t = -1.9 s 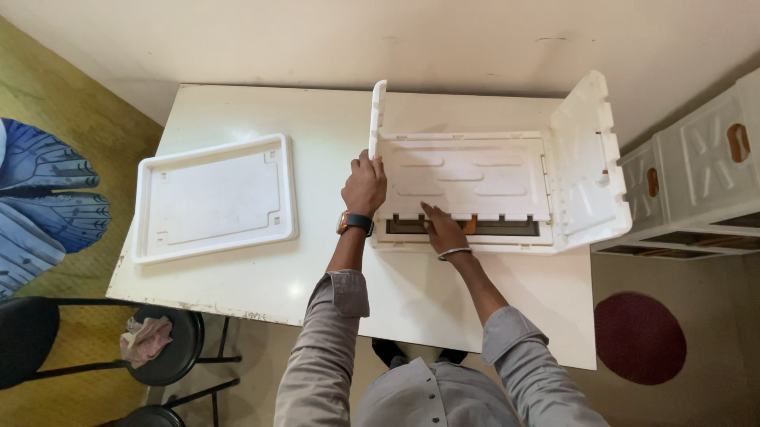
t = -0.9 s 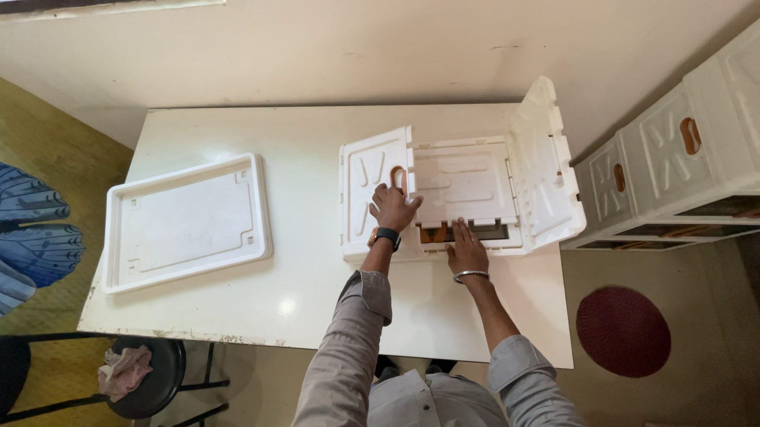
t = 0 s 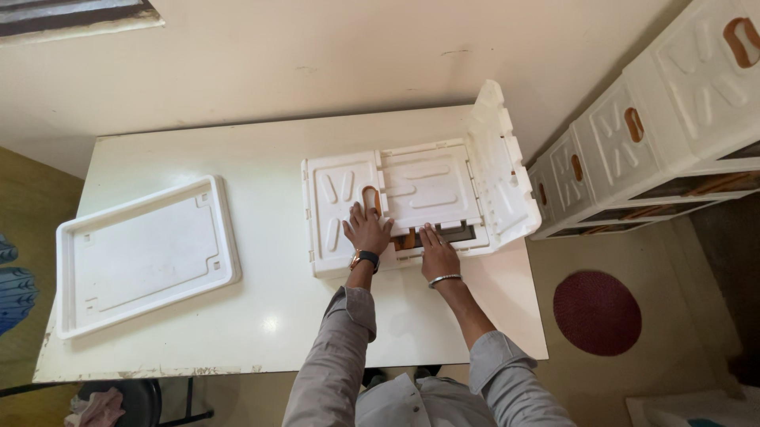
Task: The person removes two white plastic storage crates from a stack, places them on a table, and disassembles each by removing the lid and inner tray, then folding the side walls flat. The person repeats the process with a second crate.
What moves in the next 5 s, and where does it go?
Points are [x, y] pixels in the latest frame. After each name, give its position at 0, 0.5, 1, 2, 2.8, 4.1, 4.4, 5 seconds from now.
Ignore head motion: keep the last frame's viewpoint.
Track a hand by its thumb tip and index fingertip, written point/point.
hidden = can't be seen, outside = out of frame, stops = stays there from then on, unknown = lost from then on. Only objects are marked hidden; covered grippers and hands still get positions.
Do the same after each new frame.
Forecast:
left hand: [391, 222]/[375, 213] [381, 219]/[367, 206] [385, 213]/[382, 198] [380, 221]/[384, 209] [367, 220]/[374, 211] [354, 229]/[363, 226] [357, 232]/[366, 230] [350, 228]/[354, 225]
right hand: [424, 251]/[423, 228] [431, 248]/[437, 224] [507, 209]/[519, 191] [504, 205]/[516, 176] [469, 218]/[476, 182] [405, 246]/[420, 213] stops

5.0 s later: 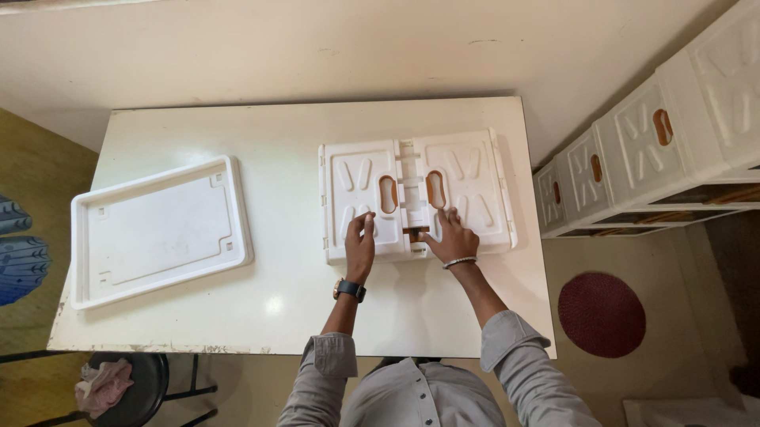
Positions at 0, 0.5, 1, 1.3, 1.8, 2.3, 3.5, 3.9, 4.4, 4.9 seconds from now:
white foldable plastic crate: [413, 195] [415, 193] [413, 194] [413, 193] [413, 186] [413, 162] [413, 125] [413, 122] [410, 144] [410, 144]
left hand: [369, 219]/[372, 216] [350, 234]/[327, 224] [350, 245]/[322, 242] [347, 242]/[321, 238] [347, 234]/[319, 226] [347, 207]/[321, 198] [348, 169]/[322, 161] [346, 174]/[319, 177] [361, 193]/[358, 180] [380, 232]/[382, 210]
right hand: [423, 238]/[443, 207] [485, 227]/[506, 209] [493, 230]/[515, 214] [493, 230]/[515, 216] [492, 223]/[517, 208] [489, 198]/[516, 182] [486, 163]/[512, 151] [478, 159]/[507, 148] [507, 181]/[510, 169] [553, 223]/[536, 204]

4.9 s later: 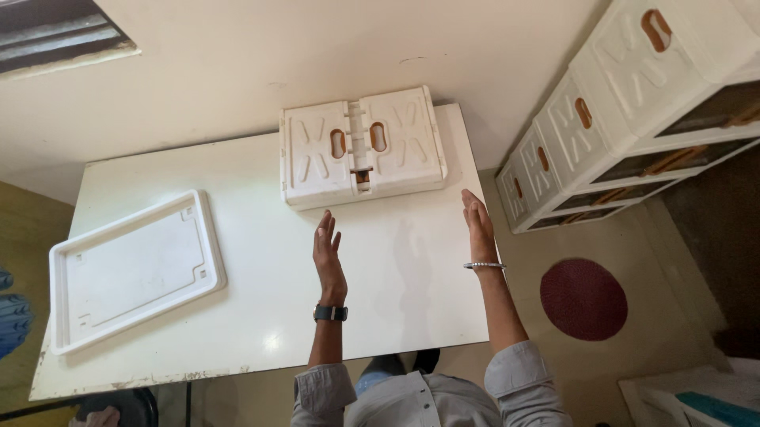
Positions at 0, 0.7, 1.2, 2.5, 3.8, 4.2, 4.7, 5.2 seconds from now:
white foldable plastic crate: hidden hidden [748, 41] [748, 41] [748, 41] [748, 44] [728, 51] [718, 44]
left hand: [321, 230]/[326, 212] [334, 273]/[345, 245] [437, 293]/[440, 261] [716, 205]/[694, 185] outside outside outside outside
right hand: [477, 204]/[466, 191] [519, 262]/[500, 237] [612, 294]/[583, 262] outside outside outside outside outside

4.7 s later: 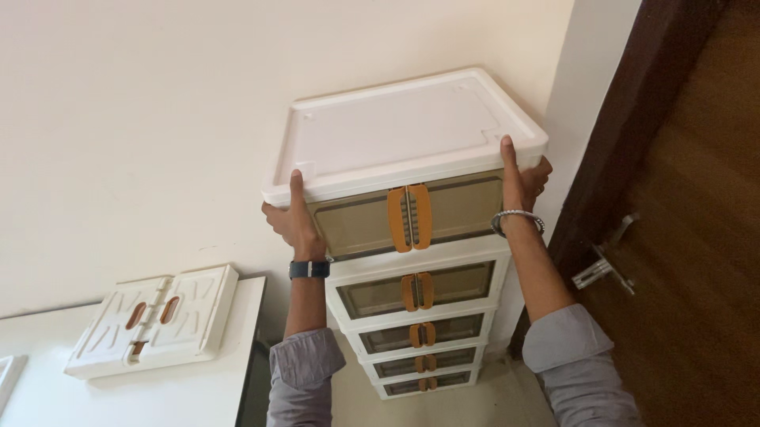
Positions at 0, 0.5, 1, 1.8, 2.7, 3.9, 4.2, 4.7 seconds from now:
white foldable plastic crate: [408, 208] [401, 202] [399, 201] [359, 208] [249, 284] [168, 392] [160, 399] [149, 423]
white plastic crate lid: [401, 128] [391, 126] [387, 122] [335, 115] [215, 188] [127, 309] [133, 318] [150, 328]
left hand: [297, 173]/[275, 192] [293, 176]/[274, 191] [285, 178]/[265, 191] [213, 197]/[190, 209] outside outside outside outside
right hand: [503, 141]/[537, 156] [497, 139]/[535, 149] [497, 138]/[532, 144] [460, 136]/[492, 143] [304, 208]/[338, 198] [176, 306]/[217, 289] [149, 327]/[191, 302] [135, 359]/[171, 342]

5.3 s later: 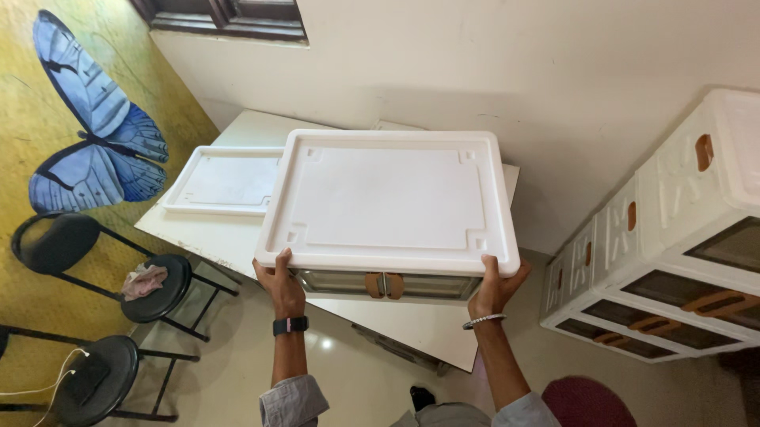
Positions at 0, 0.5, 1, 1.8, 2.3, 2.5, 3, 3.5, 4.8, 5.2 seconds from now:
white foldable plastic crate: [386, 281] [370, 269] [344, 260] [338, 257] [347, 260] [350, 259] [356, 260] [352, 260] [337, 247] [337, 247]
white plastic crate lid: [388, 199] [383, 195] [378, 197] [378, 197] [383, 200] [385, 198] [387, 200] [387, 200] [374, 193] [373, 192]
left hand: [285, 252]/[269, 244] [285, 234]/[274, 227] [288, 214]/[279, 208] [288, 218]/[281, 211] [294, 221]/[285, 214] [296, 221]/[287, 214] [299, 222]/[289, 212] [299, 224]/[287, 211] [291, 184]/[285, 184] [292, 183]/[283, 183]
right hand: [487, 257]/[511, 255] [471, 258]/[495, 259] [447, 268]/[471, 275] [443, 277]/[460, 281] [452, 274]/[472, 275] [453, 273]/[471, 274] [454, 272]/[470, 272] [453, 273]/[475, 265] [450, 239]/[469, 252] [451, 239]/[467, 252]

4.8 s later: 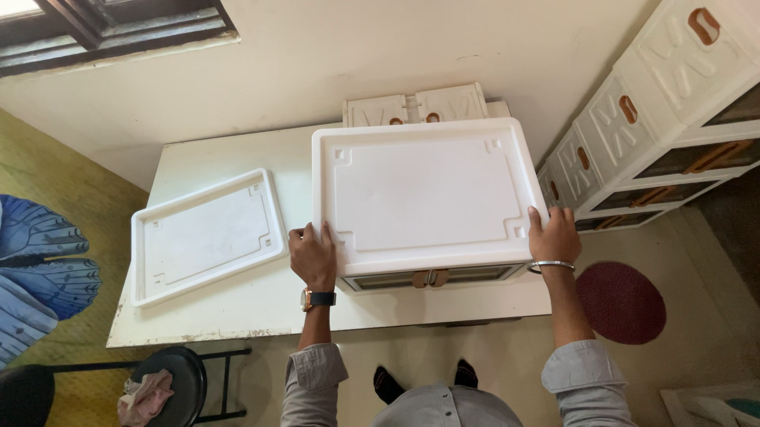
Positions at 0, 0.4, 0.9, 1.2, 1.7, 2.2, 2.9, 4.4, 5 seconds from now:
white plastic crate lid: [427, 195] [427, 194] [427, 194] [424, 193] [426, 190] [423, 185] [404, 195] [262, 203] [180, 216]
left hand: [324, 223]/[312, 226] [325, 222]/[308, 226] [326, 222]/[309, 226] [325, 221]/[309, 226] [323, 219]/[307, 226] [318, 219]/[304, 227] [297, 234]/[288, 237] [160, 291]/[157, 296] [82, 307]/[82, 313]
right hand: [530, 210]/[549, 215] [532, 211]/[549, 217] [534, 209]/[551, 215] [531, 208]/[547, 217] [536, 196]/[558, 195] [528, 196]/[552, 198] [511, 202]/[527, 204] [367, 168]/[385, 163] [281, 177]/[307, 168]

